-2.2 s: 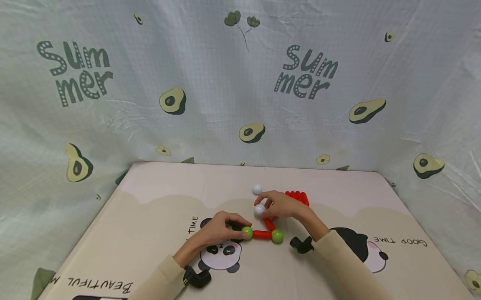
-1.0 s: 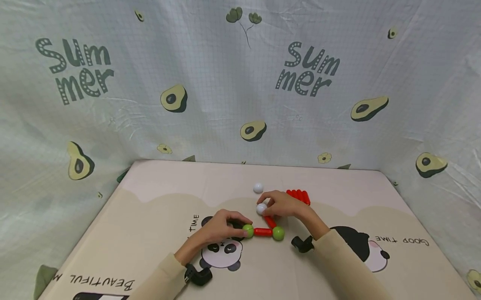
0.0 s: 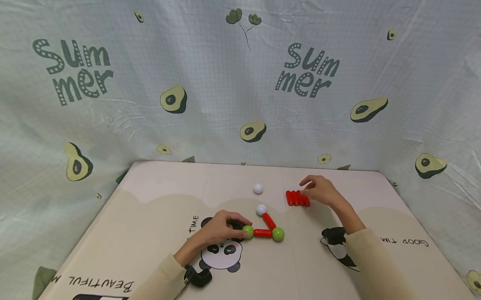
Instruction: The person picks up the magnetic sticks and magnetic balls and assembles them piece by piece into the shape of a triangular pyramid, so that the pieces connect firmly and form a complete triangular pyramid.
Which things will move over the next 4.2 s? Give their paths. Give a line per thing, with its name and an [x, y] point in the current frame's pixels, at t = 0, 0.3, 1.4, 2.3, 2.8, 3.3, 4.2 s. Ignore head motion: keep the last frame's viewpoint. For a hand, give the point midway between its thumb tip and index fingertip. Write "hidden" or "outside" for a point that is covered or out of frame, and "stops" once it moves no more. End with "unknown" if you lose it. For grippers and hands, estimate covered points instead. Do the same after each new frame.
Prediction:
red magnetic stick: [306, 200] [306, 199] [303, 194] [261, 209] [253, 215] stops
right hand: [297, 190] [302, 195] [296, 192] [259, 203] [253, 210] [256, 207] [261, 210]

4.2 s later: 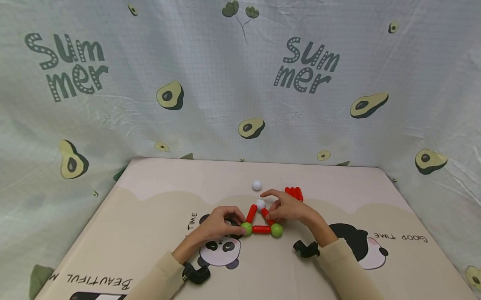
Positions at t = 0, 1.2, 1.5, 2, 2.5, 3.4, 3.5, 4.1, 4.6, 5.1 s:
right hand: [260, 207] [261, 206] [261, 207] [261, 207] [262, 209] [279, 190] [284, 186] [295, 190] stops

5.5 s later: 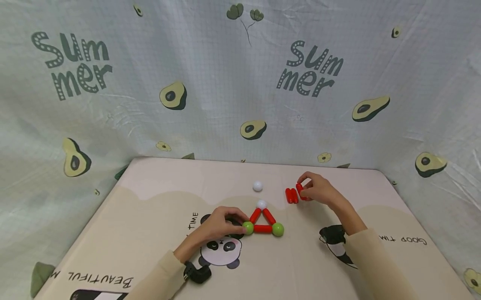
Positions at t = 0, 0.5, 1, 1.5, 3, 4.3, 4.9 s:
red magnetic stick: [301, 192] [283, 204] [274, 215] [269, 218] stops
right hand: [295, 189] [278, 202] [270, 214] [267, 216] [267, 215] [293, 190] [290, 193]

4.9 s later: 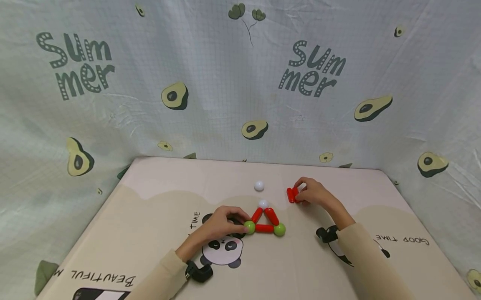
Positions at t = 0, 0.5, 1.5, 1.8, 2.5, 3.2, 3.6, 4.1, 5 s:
red magnetic stick: [296, 195] [297, 192] [284, 193] [281, 195] [272, 194] [263, 199] stops
right hand: [292, 193] [293, 189] [279, 191] [277, 193] [268, 192] [260, 199] [260, 202] [274, 192] [285, 195]

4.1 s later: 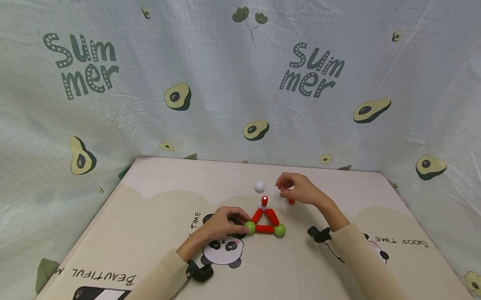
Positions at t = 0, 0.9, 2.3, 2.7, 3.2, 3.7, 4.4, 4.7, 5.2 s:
red magnetic stick: [291, 199] [291, 196] [288, 200] [283, 203] [272, 209] [258, 212] stops
right hand: [275, 191] [285, 194] [284, 197] [278, 199] [268, 208] [257, 209] [255, 211] [254, 210] [256, 207]

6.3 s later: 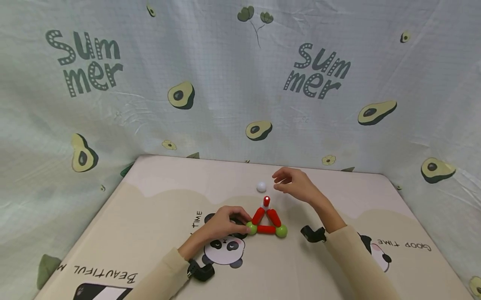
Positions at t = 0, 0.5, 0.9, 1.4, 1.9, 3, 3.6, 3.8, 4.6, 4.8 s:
white magnetic ball: [262, 187] [260, 187] [257, 187] [256, 189] [262, 191] [271, 193] [272, 197] stops
right hand: [270, 183] [258, 185] [254, 185] [252, 188] [255, 191] [264, 193] [265, 196] stops

